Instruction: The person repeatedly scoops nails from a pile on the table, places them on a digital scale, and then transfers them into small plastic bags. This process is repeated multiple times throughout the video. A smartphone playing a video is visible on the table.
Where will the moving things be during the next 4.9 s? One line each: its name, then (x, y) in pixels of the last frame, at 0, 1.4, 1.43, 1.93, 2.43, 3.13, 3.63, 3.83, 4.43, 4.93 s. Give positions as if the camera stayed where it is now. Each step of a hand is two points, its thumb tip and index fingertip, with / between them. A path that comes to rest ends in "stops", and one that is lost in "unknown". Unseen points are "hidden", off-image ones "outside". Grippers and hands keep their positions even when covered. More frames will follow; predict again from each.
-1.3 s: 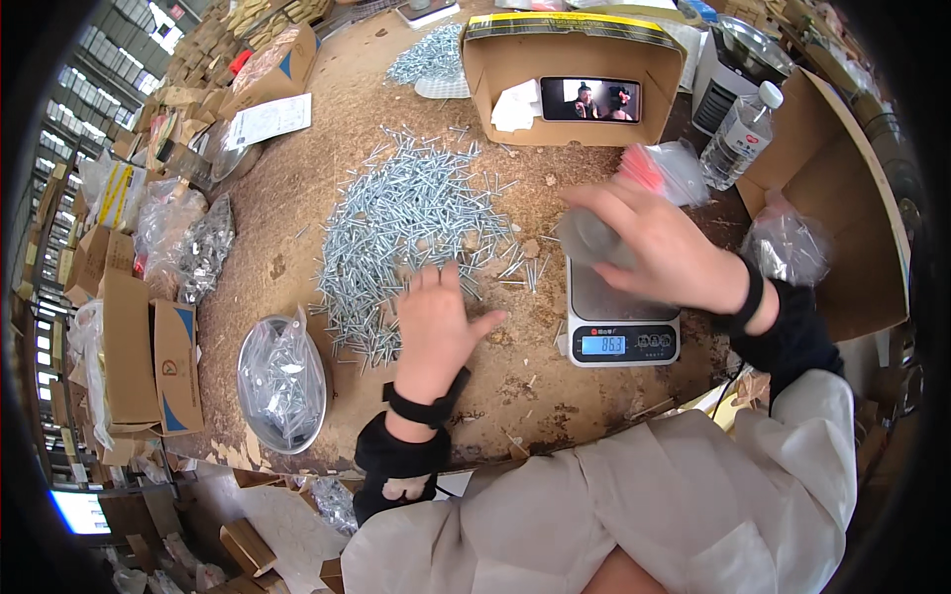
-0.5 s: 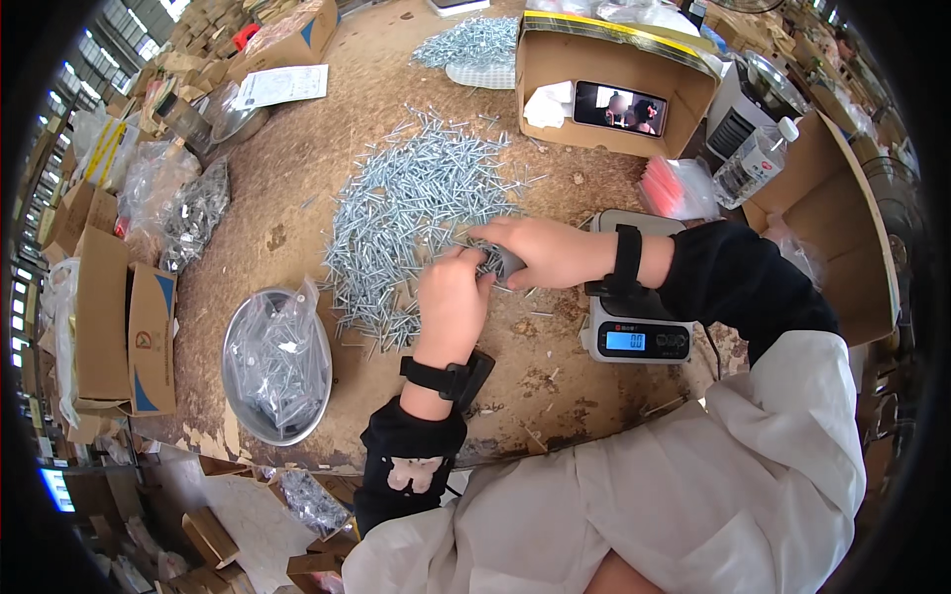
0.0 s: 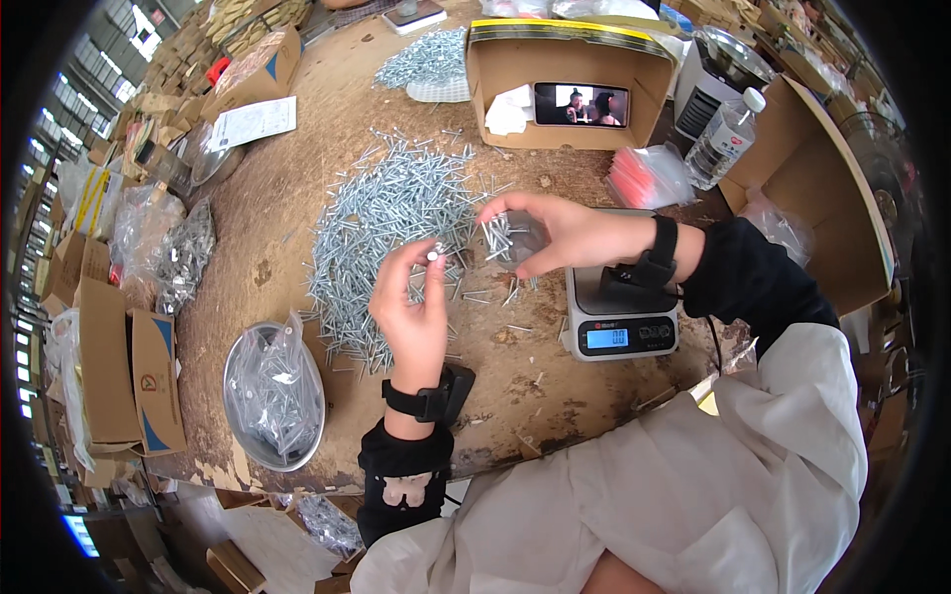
small clear plastic cup: (516, 239) (608, 275) stops
small clear zip bag: hidden hidden hidden (658, 163) (654, 162) (630, 295) (622, 317) (626, 360) (611, 350) (533, 308)
portion of silver nails: (499, 238) (605, 275) stops
left hand: (439, 260)/(430, 242) (425, 276)/(417, 254) (446, 275)/(438, 252) (597, 268)/(597, 260) (599, 270)/(600, 255) (627, 341)/(622, 319) (632, 359)/(612, 349) (633, 358)/(612, 366) (632, 359)/(614, 305) (572, 318)/(552, 282)
right hand: (519, 284)/(479, 235) (660, 189)/(653, 180) (664, 186)/(657, 177) (667, 173)/(662, 167) (661, 176)/(657, 168) (657, 321)/(648, 299) (652, 334)/(640, 321) (651, 346)/(644, 338) (640, 359)/(645, 354) (628, 303)/(609, 219)

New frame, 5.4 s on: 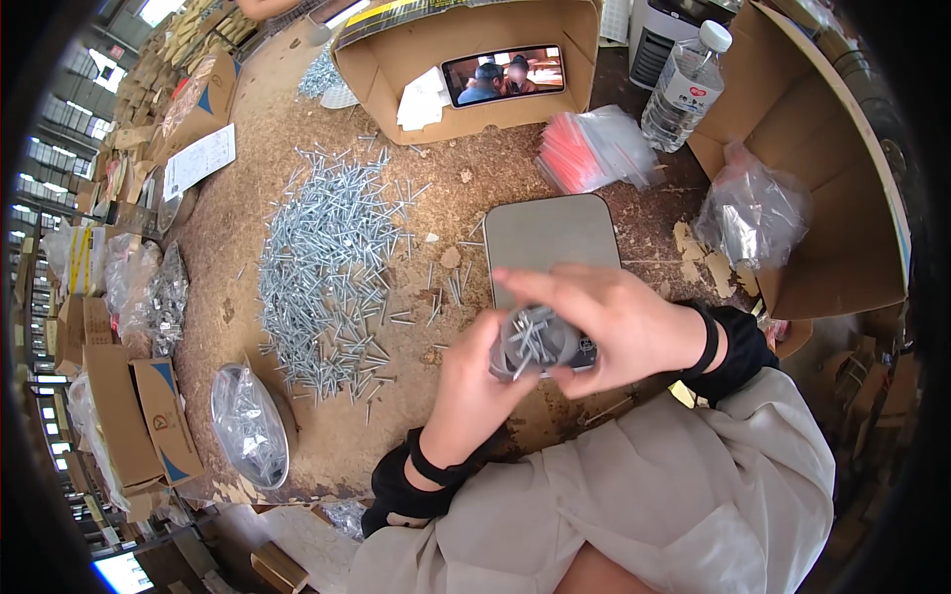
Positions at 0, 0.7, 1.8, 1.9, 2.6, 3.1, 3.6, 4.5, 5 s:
small clear plastic cup: (538, 337) (590, 387) (562, 253) (562, 253) (562, 253) (562, 253) (548, 262) (484, 182) (488, 197)
small clear zip bag: (508, 361) (551, 395) (550, 364) (549, 364) (535, 383) (214, 433) hidden hidden hidden
portion of silver nails: (529, 337) (552, 391) (551, 375) (551, 375) hidden hidden hidden hidden hidden
left hand: (542, 365)/(525, 323) (592, 415)/(581, 365) (526, 383)/(518, 364) (523, 379)/(514, 370) (519, 382)/(509, 380) (199, 433)/(200, 421) (350, 377)/(318, 350) (492, 309)/(487, 217) (491, 316)/(488, 281)
right hand: (558, 362)/(500, 276) (592, 424)/(517, 323) (570, 398)/(579, 378) (572, 397)/(579, 378) (551, 390)/(568, 381) (567, 344)/(588, 335) (554, 300)/(521, 204) (486, 214)/(460, 159) (490, 231)/(463, 176)

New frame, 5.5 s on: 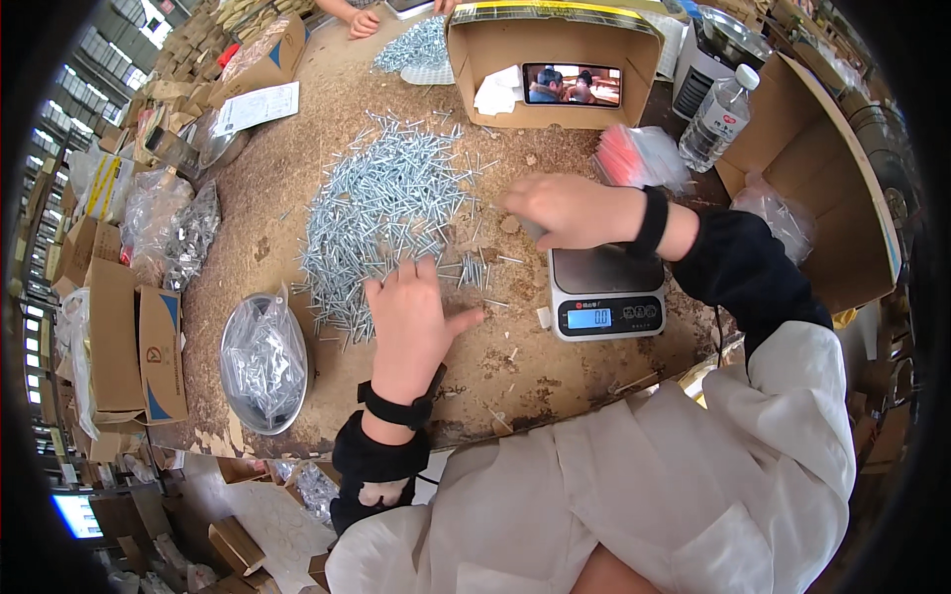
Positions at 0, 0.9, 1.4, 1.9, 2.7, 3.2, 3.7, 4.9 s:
small clear plastic cup: (532, 223) (441, 266) (459, 259) (543, 235) (585, 253) stops
portion of silver nails: (471, 270) (438, 269) (454, 261) (531, 236) (585, 253) stops
left hand: (475, 320)/(429, 267) (449, 282)/(434, 265) (443, 269)/(445, 255) (391, 251)/(398, 244) (505, 261)/(513, 222) (458, 252)/(455, 247) (449, 244)/(453, 232) (424, 206)/(399, 177)
right hand: (543, 242)/(499, 206) (467, 280)/(423, 228) (463, 283)/(421, 224) (552, 268)/(517, 218) (648, 158)/(654, 149) (656, 167)/(651, 156) (652, 167)/(649, 158) (660, 152)/(652, 142)

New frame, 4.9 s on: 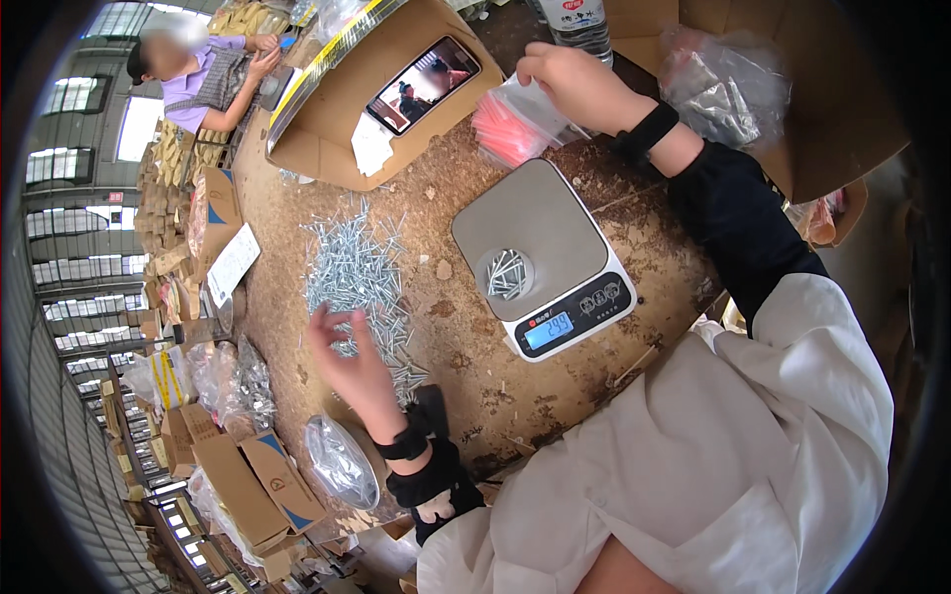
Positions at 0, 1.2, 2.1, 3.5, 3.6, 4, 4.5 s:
small clear zip bag: (529, 98) (471, 401) (522, 383) (511, 413) (511, 415) (511, 418) (495, 383)
left hand: (359, 312)/(328, 303) (522, 386)/(508, 355) (535, 386)/(515, 374) (519, 401)/(520, 397) (510, 400)/(520, 398) (503, 403)/(516, 396) (476, 360)/(487, 368)
right hand: (547, 83)/(531, 80) (496, 417)/(465, 415) (505, 368)/(530, 355) (517, 397)/(494, 392) (520, 398)/(498, 392) (511, 394)/(483, 385) (531, 403)/(517, 393)

